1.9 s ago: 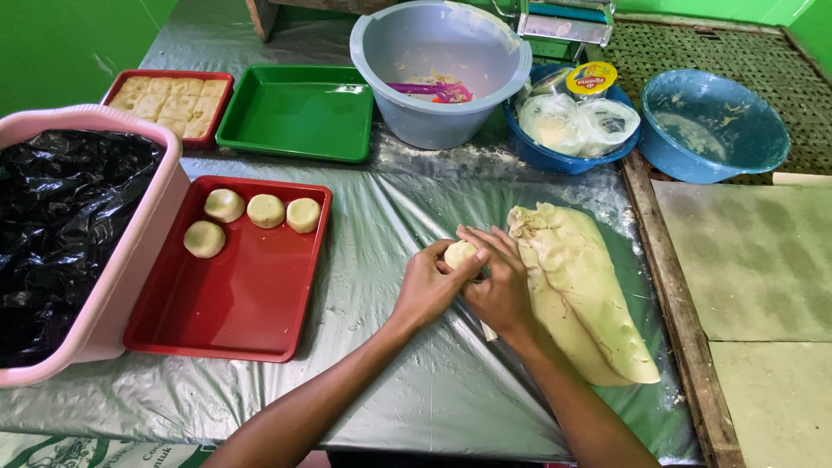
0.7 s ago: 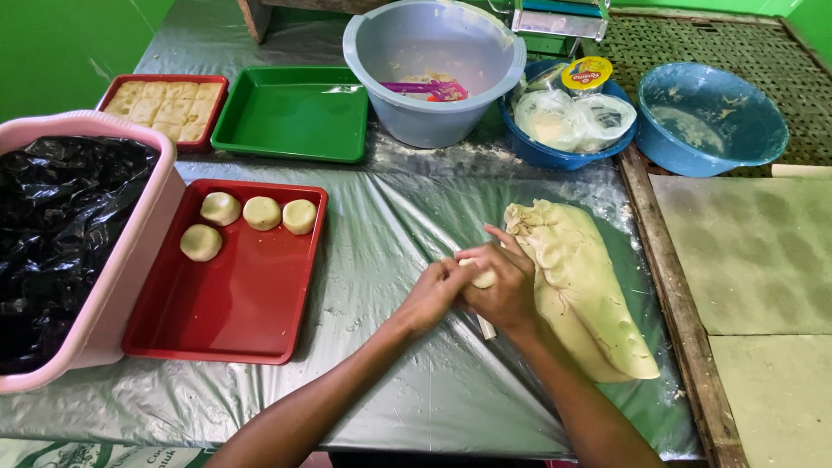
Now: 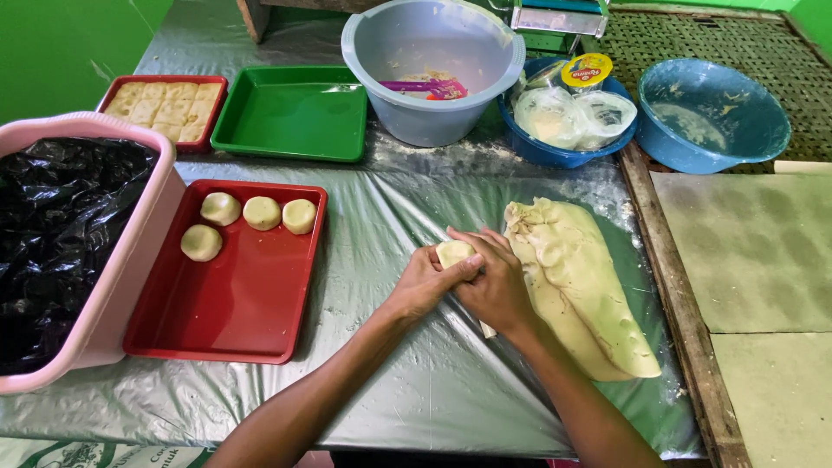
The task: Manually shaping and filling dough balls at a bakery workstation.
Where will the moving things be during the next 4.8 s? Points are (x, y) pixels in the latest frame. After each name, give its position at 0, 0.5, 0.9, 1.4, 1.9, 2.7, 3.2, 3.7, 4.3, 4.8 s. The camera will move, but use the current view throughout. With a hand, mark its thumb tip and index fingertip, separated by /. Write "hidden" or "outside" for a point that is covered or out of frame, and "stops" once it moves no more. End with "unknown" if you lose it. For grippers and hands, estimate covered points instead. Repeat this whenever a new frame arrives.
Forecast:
round pale dough ball: (456, 257) (460, 266) (469, 264) (471, 276) (471, 275) (469, 276) (468, 277) (471, 270) (467, 251) (462, 259)
left hand: (482, 262)/(471, 266) (483, 257)/(477, 269) (481, 261)/(478, 262) (479, 271)/(469, 227) (477, 265)/(461, 221) (472, 264)/(457, 224) (493, 289)/(473, 222) (483, 271)/(468, 226) (492, 271)/(469, 235) (484, 264)/(475, 268)
right hand: (460, 265)/(451, 233) (450, 268)/(443, 234) (458, 262)/(457, 246) (446, 271)/(455, 265) (444, 278)/(444, 262) (445, 276)/(454, 268) (449, 286)/(450, 270) (453, 277)/(451, 260) (451, 260)/(464, 219) (456, 270)/(447, 228)

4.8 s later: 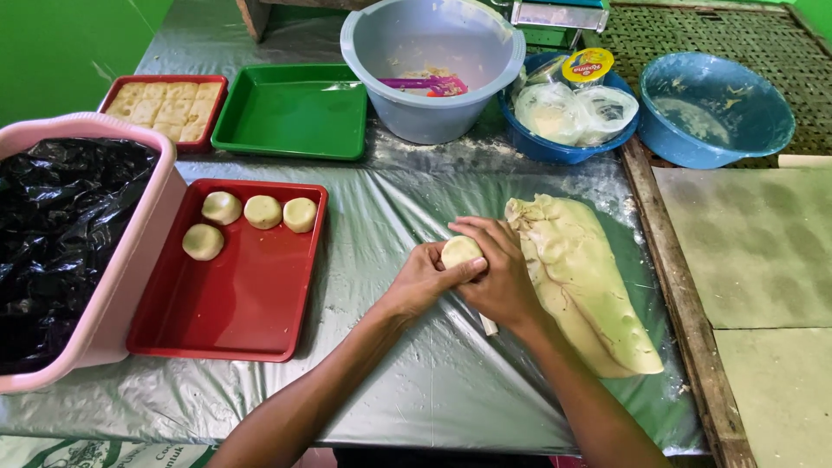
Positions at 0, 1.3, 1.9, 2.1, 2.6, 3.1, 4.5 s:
round pale dough ball: (462, 256) (474, 263) (466, 272) (464, 277) (463, 273) (466, 270) (446, 242)
left hand: (484, 261)/(475, 265) (488, 279)/(484, 260) (474, 266)/(456, 225) (485, 281)/(466, 227) (484, 281)/(466, 225) (475, 265)/(460, 222) (452, 228)/(455, 218)
right hand: (456, 267)/(446, 225) (449, 273)/(462, 213) (440, 288)/(443, 242) (444, 288)/(445, 271) (447, 290)/(443, 266) (442, 273)/(439, 249) (445, 266)/(451, 220)

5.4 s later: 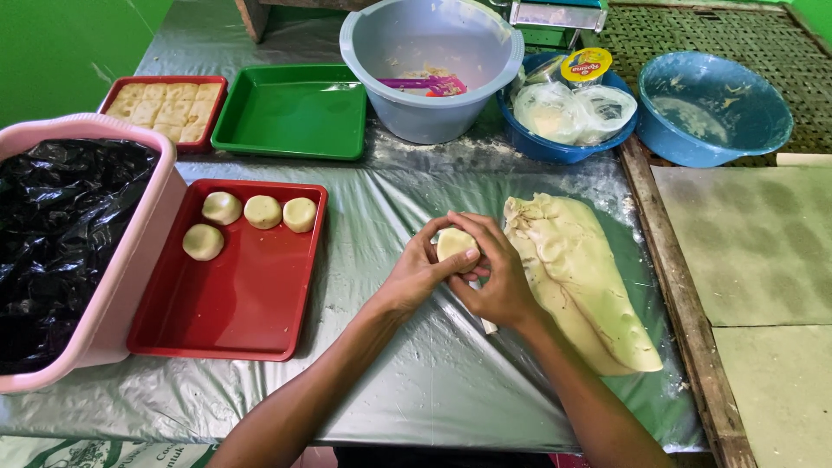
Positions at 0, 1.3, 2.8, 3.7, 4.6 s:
round pale dough ball: (456, 248) (455, 247) (464, 263) stops
right hand: (447, 272)/(449, 215) (444, 268)/(452, 227) (445, 264)/(445, 237) (449, 274)/(450, 252) (442, 276)/(444, 250)

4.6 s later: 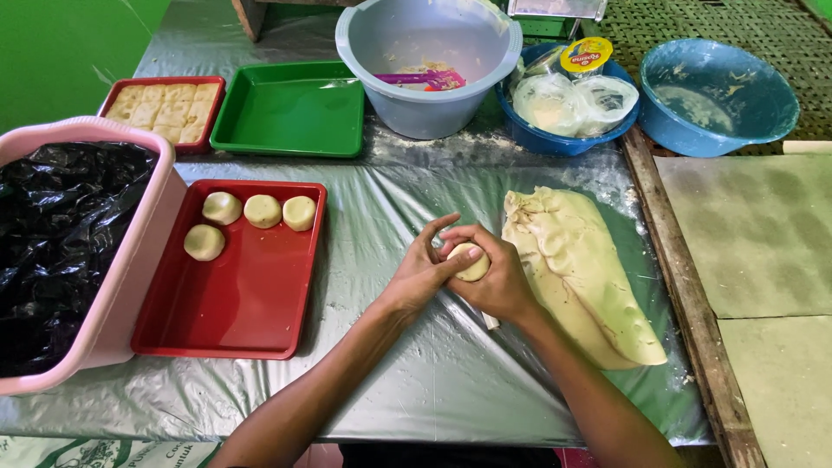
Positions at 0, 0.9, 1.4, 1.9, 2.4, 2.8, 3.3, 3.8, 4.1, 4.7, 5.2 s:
round pale dough ball: (468, 261) (467, 255) (462, 252) (453, 239) (451, 246) (452, 253) stops
left hand: (475, 254)/(456, 216) (484, 267)/(457, 214) (473, 249)/(462, 216) (479, 250)/(456, 226) (480, 248)/(470, 249) (473, 248)/(466, 254) (472, 237)/(467, 253) (471, 234)/(466, 251) (463, 228)/(468, 248) (444, 224)/(454, 246) (438, 212)/(463, 241)
right hand: (442, 273)/(443, 246) (448, 261)/(448, 235) (449, 251)/(449, 234) (453, 247)/(453, 215) (451, 257)/(447, 217) (438, 266)/(441, 222) (437, 269)/(440, 225) (433, 279)/(439, 223) (442, 265)/(439, 227) (456, 253)/(436, 232) (440, 269)/(440, 227)

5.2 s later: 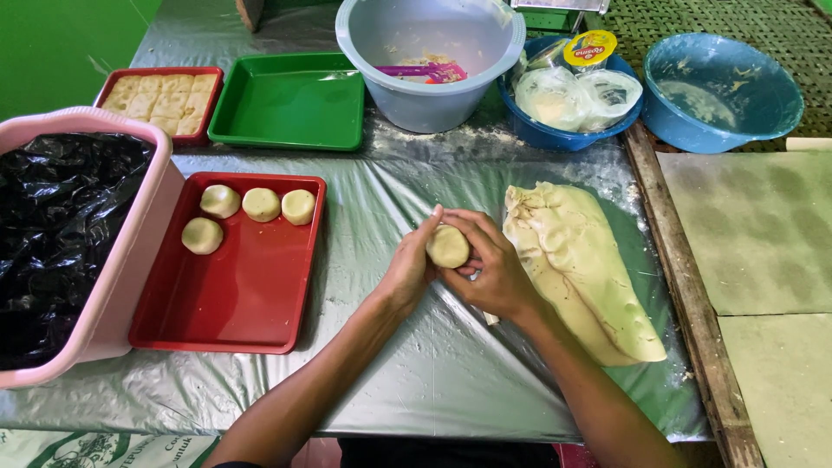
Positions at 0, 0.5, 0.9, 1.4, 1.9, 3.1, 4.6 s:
round pale dough ball: (447, 246) (450, 244) (455, 239) (468, 252) (472, 255) (479, 239) (463, 251)
left hand: (438, 206)/(463, 234) (438, 207)/(467, 231) (443, 209)/(468, 231) (467, 236)/(473, 244) (475, 255)/(458, 225) (471, 232)/(482, 233) (473, 244)/(451, 216)
right hand: (440, 263)/(440, 221) (441, 261)/(442, 221) (441, 254)/(449, 217) (447, 254)/(449, 236) (455, 254)/(452, 243) (455, 249)/(466, 213) (448, 259)/(443, 234)

